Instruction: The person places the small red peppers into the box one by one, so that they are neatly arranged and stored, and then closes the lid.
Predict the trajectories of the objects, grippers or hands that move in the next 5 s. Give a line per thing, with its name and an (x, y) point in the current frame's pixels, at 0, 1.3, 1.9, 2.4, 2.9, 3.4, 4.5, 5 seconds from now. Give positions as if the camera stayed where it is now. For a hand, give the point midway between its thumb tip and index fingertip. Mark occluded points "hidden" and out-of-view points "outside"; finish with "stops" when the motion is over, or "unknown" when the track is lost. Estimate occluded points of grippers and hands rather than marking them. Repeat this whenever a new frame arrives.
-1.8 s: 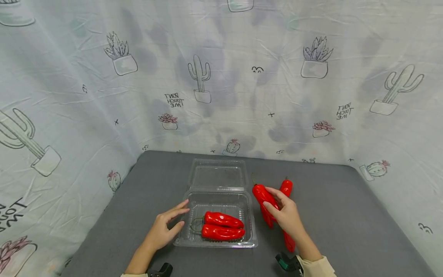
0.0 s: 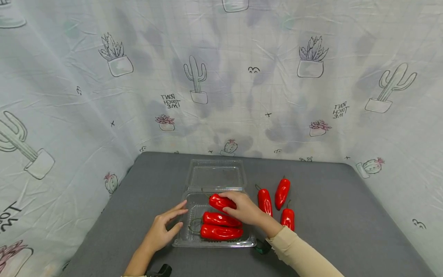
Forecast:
right hand: (218, 204) (216, 208) (220, 199) (235, 196) (257, 206) (282, 217) (289, 224) (287, 225)

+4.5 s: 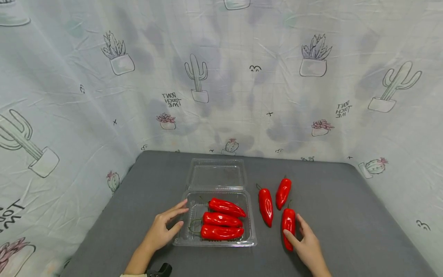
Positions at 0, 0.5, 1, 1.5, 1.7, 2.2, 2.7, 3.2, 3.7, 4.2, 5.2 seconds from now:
small red pepper: (289, 228) (289, 228) (290, 226) (292, 225) (293, 225) (294, 223) (291, 220) (283, 217) (270, 209) (250, 206) (223, 215)
right hand: (290, 224) (288, 225) (289, 224) (291, 224) (292, 224) (294, 221) (290, 220) (281, 216) (268, 208) (246, 208) (218, 218)

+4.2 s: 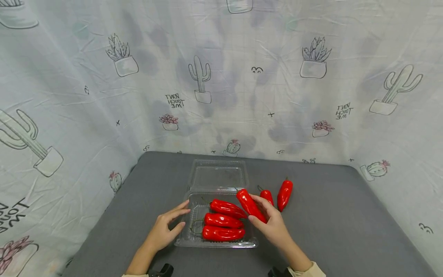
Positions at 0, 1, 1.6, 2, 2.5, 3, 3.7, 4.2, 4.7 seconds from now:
small red pepper: (251, 206) (224, 216) (220, 226) (220, 229) (221, 231) stops
right hand: (247, 208) (219, 219) (215, 229) (215, 233) (215, 233) (216, 227) (237, 210) (256, 197) (277, 188)

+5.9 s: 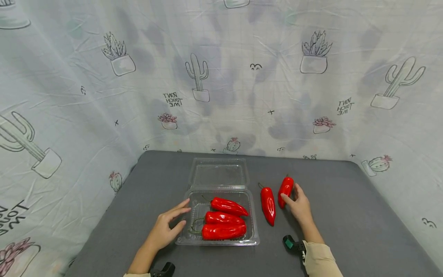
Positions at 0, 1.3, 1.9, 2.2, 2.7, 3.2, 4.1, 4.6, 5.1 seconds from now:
small red pepper: (286, 191) (288, 191) (290, 189) (289, 187) (281, 184) (267, 185) (245, 195) (235, 202) (229, 211)
right hand: (289, 191) (290, 189) (292, 188) (291, 186) (282, 182) (268, 185) (245, 196) (234, 202) (226, 211)

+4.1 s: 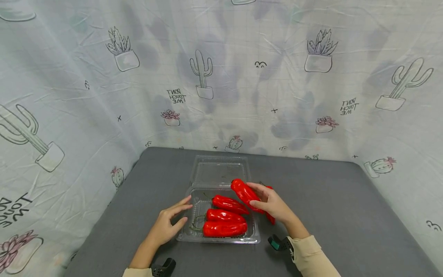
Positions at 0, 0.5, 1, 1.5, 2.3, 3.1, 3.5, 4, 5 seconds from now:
small red pepper: (246, 194) (236, 200) (231, 209) (227, 213) stops
right hand: (246, 194) (236, 201) (228, 209) (225, 214) (224, 212) (235, 202) (249, 198) (262, 196) (268, 197)

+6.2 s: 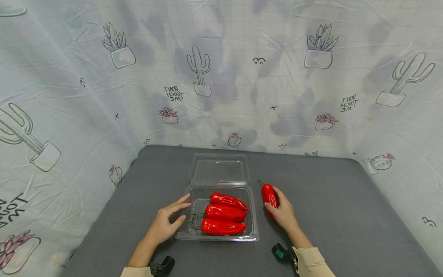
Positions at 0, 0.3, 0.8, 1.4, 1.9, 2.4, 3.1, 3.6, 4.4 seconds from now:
small red pepper: (270, 200) (270, 200) (270, 198) (270, 196) (265, 192) (264, 191) (253, 189) (249, 188) (232, 186)
right hand: (269, 197) (269, 197) (269, 196) (269, 194) (267, 192) (265, 190) (257, 188) (249, 187) (232, 187)

